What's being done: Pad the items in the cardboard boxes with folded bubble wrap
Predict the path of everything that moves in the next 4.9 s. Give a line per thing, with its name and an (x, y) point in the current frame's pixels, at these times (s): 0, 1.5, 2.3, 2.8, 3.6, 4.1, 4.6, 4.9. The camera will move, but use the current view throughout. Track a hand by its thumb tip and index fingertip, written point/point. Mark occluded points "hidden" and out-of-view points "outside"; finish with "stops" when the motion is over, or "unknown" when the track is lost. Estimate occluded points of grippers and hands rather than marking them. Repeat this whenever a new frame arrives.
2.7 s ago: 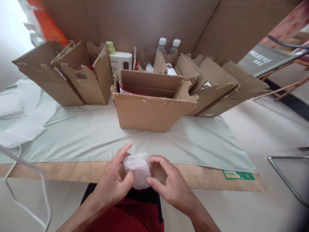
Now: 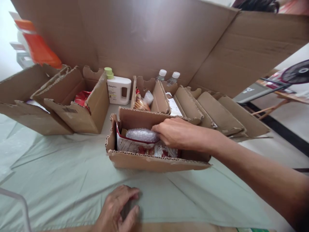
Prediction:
folded bubble wrap pad: (142, 135) (139, 158) (116, 163) (121, 143) (121, 111) (119, 100) stops
cardboard box with maroon and white pouch: (157, 145) (156, 196) (113, 185) (113, 154) (108, 122) (94, 115) stops
left hand: (136, 204)/(143, 192) outside/(91, 166) unknown
right hand: (160, 133)/(158, 138) (175, 223)/(174, 183) (132, 216)/(138, 188) (122, 188)/(128, 177) (116, 146)/(127, 136) (103, 149)/(104, 132) (88, 141)/(87, 127) (74, 110)/(70, 105)

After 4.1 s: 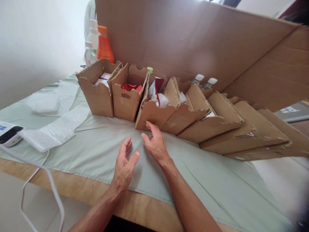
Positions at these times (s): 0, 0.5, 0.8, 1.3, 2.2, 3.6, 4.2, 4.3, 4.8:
cardboard box with red snack packets: (129, 93) (129, 93) (127, 92) (135, 141) (181, 134) stops
long bubble wrap strip: (57, 130) (57, 130) (57, 130) (57, 130) hidden (45, 145) (147, 224) (151, 231) (124, 178)
left hand: (137, 150)/(130, 138) (134, 147)/(129, 138) (129, 144)/(125, 137) (81, 156)/(70, 142) (150, 155)/(141, 133) (99, 177)/(106, 170) (134, 194)/(129, 183) (128, 187)/(121, 175) (120, 143)/(116, 131)
right hand: (143, 134)/(144, 121) (137, 124)/(135, 113) (132, 97)/(129, 93) (166, 169)/(161, 167) (186, 163)/(186, 160) (77, 128)/(69, 129) outside outside outside

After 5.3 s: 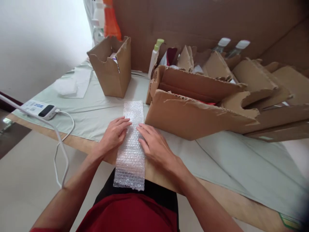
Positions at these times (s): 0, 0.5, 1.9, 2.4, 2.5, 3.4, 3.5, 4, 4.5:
long bubble wrap strip: (131, 146) (130, 142) (131, 154) (130, 144) (131, 143) (132, 134) stops
left hand: (124, 131)/(132, 127) (124, 130)/(131, 126) (134, 124)/(140, 120) (129, 123)/(136, 117) (124, 143)/(134, 139) (122, 141)/(121, 126) (123, 141)/(122, 125) (125, 141)/(125, 127) (125, 143)/(126, 134)
right hand: (141, 138)/(136, 129) (150, 193)/(138, 184) (132, 141)/(130, 134) (136, 149)/(132, 137) (148, 167)/(137, 156) (139, 146)/(140, 131) (141, 147)/(142, 131) (140, 162)/(137, 150) (142, 150)/(139, 142)

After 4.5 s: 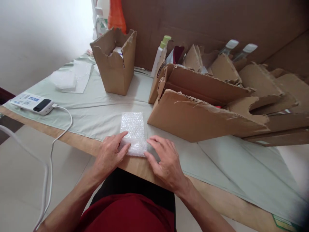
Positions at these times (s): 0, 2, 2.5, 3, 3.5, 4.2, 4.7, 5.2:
cardboard box with red snack packets: (200, 108) (205, 110) (199, 109) (201, 111) (204, 109) (220, 71) (149, 112) (119, 100)
long bubble wrap strip: (133, 134) hidden hidden (165, 100) (174, 97) (142, 105) (117, 112) (106, 116)
left hand: (127, 143)/(128, 133) (162, 121)/(171, 117) (164, 123)/(169, 116) (164, 122)/(169, 116) (165, 114)/(155, 88) (154, 94)/(147, 80) (115, 131)/(114, 113) (125, 140)/(102, 117)

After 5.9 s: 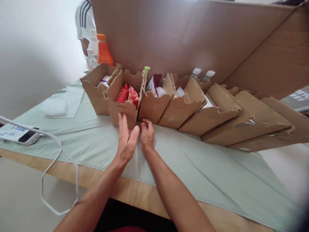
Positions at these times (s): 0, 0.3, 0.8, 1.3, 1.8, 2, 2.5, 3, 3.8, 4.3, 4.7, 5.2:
cardboard box with red snack packets: (127, 100) (127, 88) stops
cardboard box with white and purple packs: (100, 88) (100, 88) (100, 88) (85, 94) (123, 140) (125, 140) (162, 123) (155, 122) stops
short bubble wrap sheet: (55, 107) (55, 107) (55, 107) (55, 107) (55, 107) (55, 107) (55, 107) (55, 107) (55, 109) (133, 174) (152, 188) (152, 174)
left hand: (136, 127)/(127, 114) (140, 144)/(142, 140) (108, 166)/(114, 158) (92, 166)/(77, 151) (91, 155)/(78, 139) (100, 156)/(93, 142) (131, 141)/(125, 124) (112, 166)/(119, 157) (106, 164)/(109, 152) (117, 170)/(124, 163) (138, 208)/(143, 195) (130, 171)/(123, 153)
right hand: (143, 123)/(141, 120) (142, 123)/(140, 121) (113, 104)/(109, 90) (93, 103)/(91, 106) (172, 142)/(171, 128) (155, 172)/(161, 143) (171, 149)/(172, 145) (123, 153)/(116, 154) (62, 115)/(58, 109) (161, 188)/(156, 179) (166, 205)/(173, 178) (193, 186)/(197, 174)

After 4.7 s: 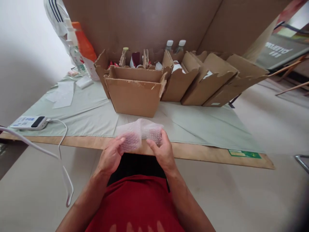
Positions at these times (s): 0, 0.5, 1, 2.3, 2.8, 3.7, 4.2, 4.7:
short bubble wrap sheet: (139, 134) (142, 130) (143, 132) (147, 135) (151, 135) (153, 133) (154, 133) (156, 132)
left hand: (126, 137)/(132, 135) (123, 129)/(118, 120) (131, 131)/(135, 126) (132, 134)/(131, 127) (140, 150)/(143, 141) (142, 139)/(142, 132) (142, 139)/(145, 133) (142, 136)/(140, 133)
right hand: (148, 139)/(156, 128) (170, 130)/(175, 124) (143, 133)/(138, 127) (164, 123)/(167, 114) (159, 163)/(157, 137) (155, 151)/(152, 145) (161, 141)/(157, 138) (159, 139)/(157, 135)

